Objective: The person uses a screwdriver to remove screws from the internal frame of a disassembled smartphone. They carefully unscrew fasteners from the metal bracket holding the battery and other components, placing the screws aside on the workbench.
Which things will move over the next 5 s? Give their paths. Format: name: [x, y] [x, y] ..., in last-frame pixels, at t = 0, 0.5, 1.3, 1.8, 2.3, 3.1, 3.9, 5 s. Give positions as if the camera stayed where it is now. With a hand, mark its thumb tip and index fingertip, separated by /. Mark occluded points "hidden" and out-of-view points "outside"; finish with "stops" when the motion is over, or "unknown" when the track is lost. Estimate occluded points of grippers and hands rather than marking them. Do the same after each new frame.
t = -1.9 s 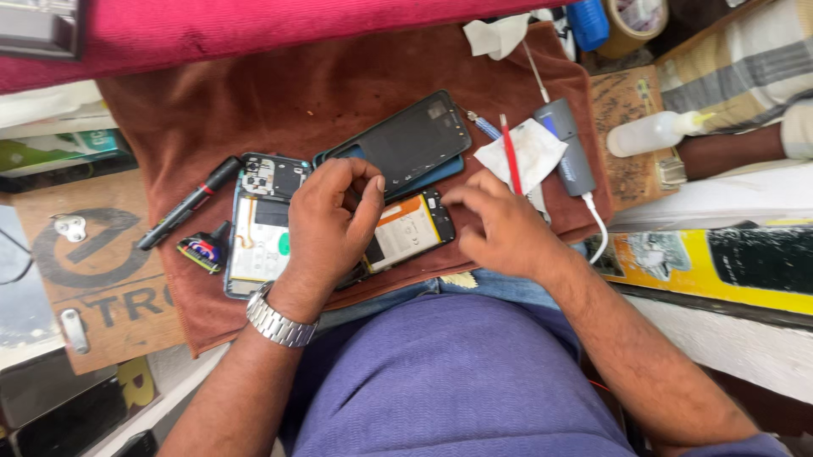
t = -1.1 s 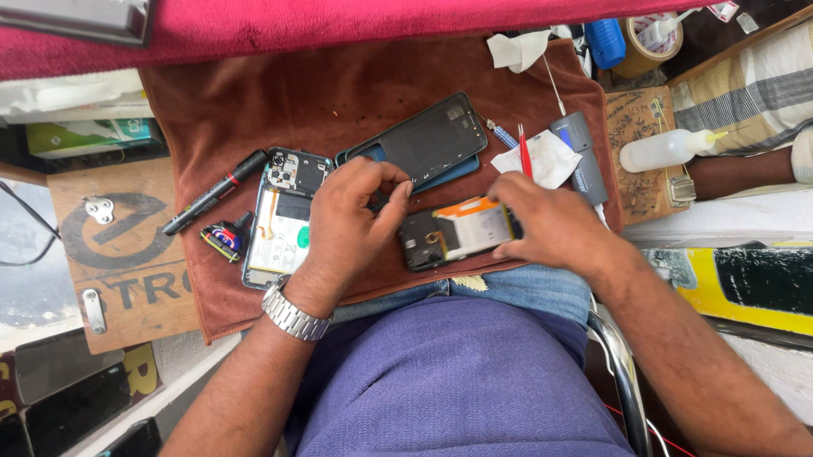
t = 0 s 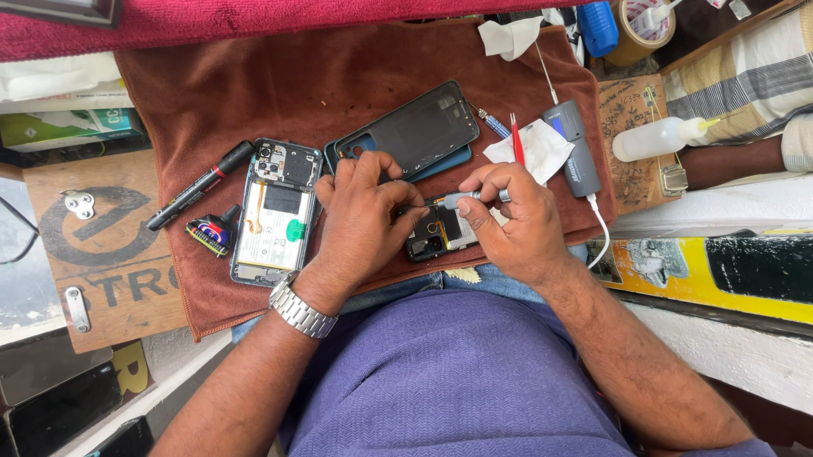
opened black smartphone with orange-labelled battery: [462, 228] [455, 232] [462, 229] [452, 225] [452, 225] [452, 225] [440, 227] [462, 228]
small grey precision screwdriver: [467, 198] [452, 204] [449, 202] [443, 203] [441, 203] [438, 203] hidden [470, 207]
left hand: [422, 219]/[416, 210] [428, 224]/[432, 203] [422, 212]/[412, 184] [397, 169]/[405, 167] [391, 166]/[395, 159] [416, 176]/[399, 179] [421, 205]/[415, 197] [431, 219]/[426, 212]
right hand: [462, 203]/[483, 194] [456, 215]/[465, 210] [457, 200]/[442, 178] [448, 210]/[439, 175] [445, 199]/[445, 173] [448, 214]/[436, 199] [436, 203]/[442, 198] [475, 217]/[465, 200]

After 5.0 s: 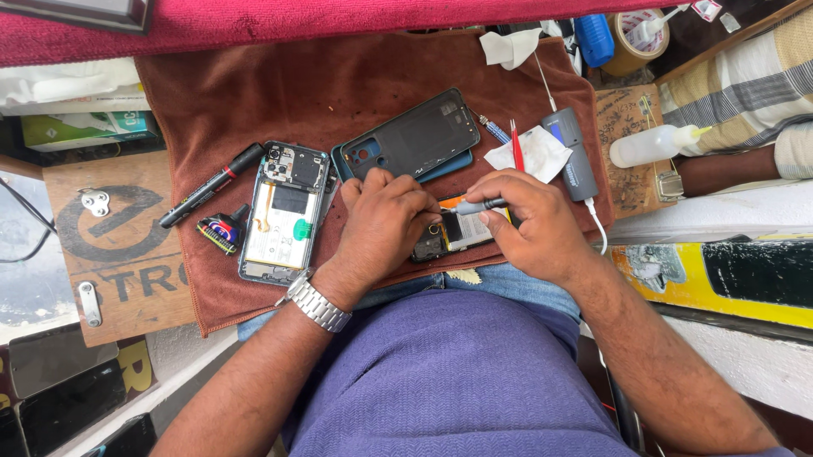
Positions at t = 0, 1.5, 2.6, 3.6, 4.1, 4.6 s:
opened black smartphone with orange-labelled battery: [467, 227] [455, 214] [452, 206] [467, 193] [469, 208] [463, 210]
left hand: [436, 219]/[431, 212] [404, 174]/[402, 171] [424, 196]/[409, 198] [437, 225]/[427, 218] [441, 225]/[436, 214] [444, 239]/[442, 229]
right hand: [480, 216]/[470, 200] [462, 230]/[451, 188] [457, 216]/[454, 184] [446, 212]/[457, 211] [475, 206]/[479, 189] [472, 222]/[468, 199]

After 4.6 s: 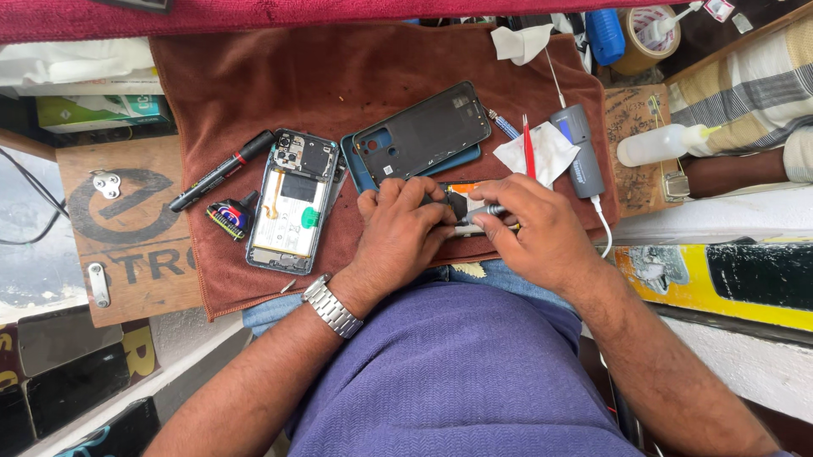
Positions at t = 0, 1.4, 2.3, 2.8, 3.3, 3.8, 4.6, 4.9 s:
small grey precision screwdriver: [486, 212] hidden hidden hidden [452, 219] [484, 206] [454, 230] hidden
left hand: [449, 236]/[448, 225] [422, 162]/[428, 165] [433, 160]/[425, 147] [423, 153]/[410, 152] [432, 208]/[435, 204] [437, 214]/[430, 210] [433, 238]/[433, 229] [434, 239]/[434, 227]
right hand: [479, 219]/[476, 195] [461, 242]/[461, 215] [461, 247]/[461, 225] [458, 252]/[454, 225] [455, 248]/[453, 219] [482, 206]/[482, 188] [460, 241]/[450, 224] [461, 250]/[441, 233]

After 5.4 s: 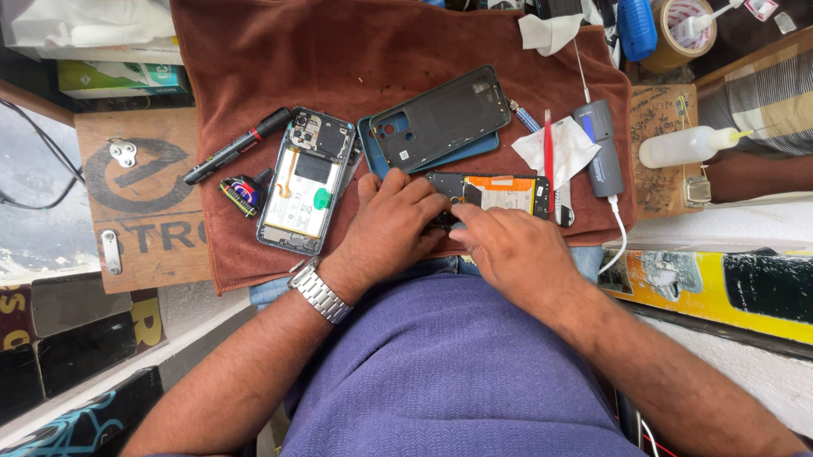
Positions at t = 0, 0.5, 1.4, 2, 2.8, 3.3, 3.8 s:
left hand: [440, 235]/[445, 207] [438, 159]/[435, 156] [447, 206]/[444, 199] [442, 197]/[438, 196] [438, 195]/[441, 190] [438, 191]/[432, 186] [437, 200]/[435, 180]
right hand: [459, 239]/[456, 209] [466, 261]/[450, 220] [462, 258]/[446, 221] [453, 258]/[445, 223] [464, 215]/[470, 199] [487, 187]/[487, 177] [477, 185]/[473, 174]

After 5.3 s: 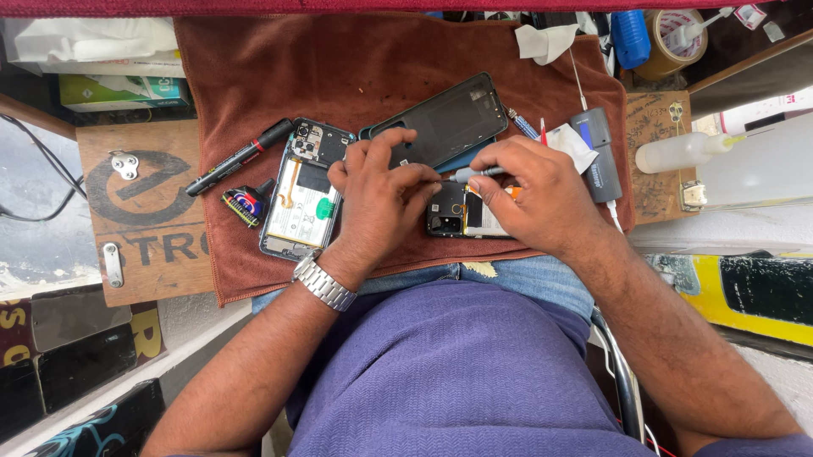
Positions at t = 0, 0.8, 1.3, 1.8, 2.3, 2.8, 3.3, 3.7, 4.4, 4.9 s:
opened black smartphone with orange-labelled battery: [479, 213] [471, 215] [472, 217] [446, 220] [446, 220] [440, 217] [437, 212] [467, 194] stops
small grey precision screwdriver: [475, 173] [458, 179] [454, 177] [444, 175] [435, 173] [425, 170] hidden hidden hidden hidden
brown towel: [403, 140] [403, 140] [403, 140] [403, 140] [403, 140] [403, 140] [403, 140] [419, 137] [435, 134] [440, 136]
left hand: [438, 194]/[433, 183] [442, 214]/[434, 180] [442, 215]/[425, 188] [416, 196]/[413, 186] [410, 182]/[405, 167] [433, 215]/[414, 194] [436, 212]/[416, 195] [410, 51]/outside [403, 96]/[421, 93] [394, 87]/[410, 80]
right hand: [474, 182]/[476, 168] [463, 191]/[462, 180] [458, 187]/[460, 175] [444, 188]/[434, 149] [438, 173]/[443, 150] [437, 183]/[430, 155] [442, 180]/[433, 147] [445, 180]/[435, 150] [462, 185]/[447, 146] [462, 188]/[443, 143]

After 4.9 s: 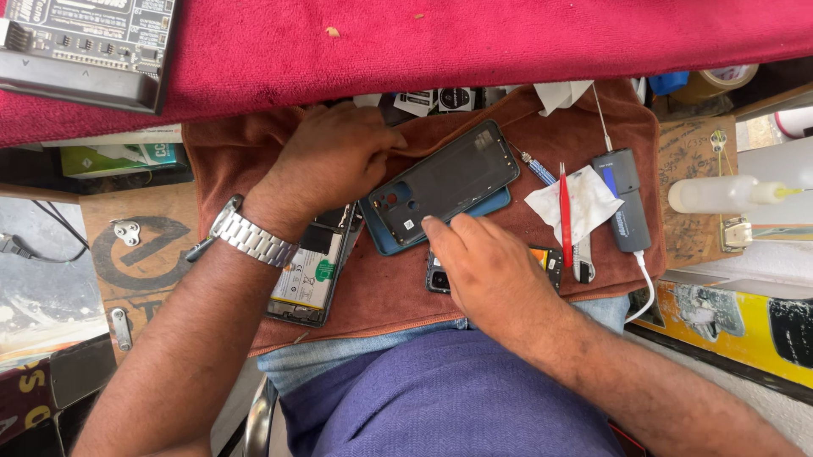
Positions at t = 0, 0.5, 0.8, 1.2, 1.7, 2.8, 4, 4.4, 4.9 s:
opened black smartphone with orange-labelled battery: [445, 272] [445, 272] [459, 278] [440, 285] [468, 272] [483, 261] stops
small grey precision screwdriver: hidden [540, 246] [512, 257] [484, 271] [462, 285] [453, 285] [524, 244] [797, 10] [582, 205]
small black part with purple and red label: hidden hidden hidden [239, 284] [230, 276] [404, 273] [399, 279] [384, 262] [377, 268]
black marker pen with red band: [199, 249] [214, 250] [222, 250] [230, 250] [223, 248] [211, 251] stops
left hand: [380, 155]/[396, 146] [317, 64]/[314, 57] [267, 208]/[240, 192] [229, 249]/[225, 237] [256, 265]/[214, 266] [342, 254]/[375, 243] [415, 297]/[406, 263] [384, 265]/[366, 245] [371, 224]/[366, 221]
right hand: [451, 261]/[428, 218] [529, 244]/[523, 232] [486, 264]/[487, 248] [457, 278]/[457, 259] [435, 293]/[437, 278] [431, 298]/[440, 284] [490, 243]/[493, 236] outside [629, 168]/[610, 181]

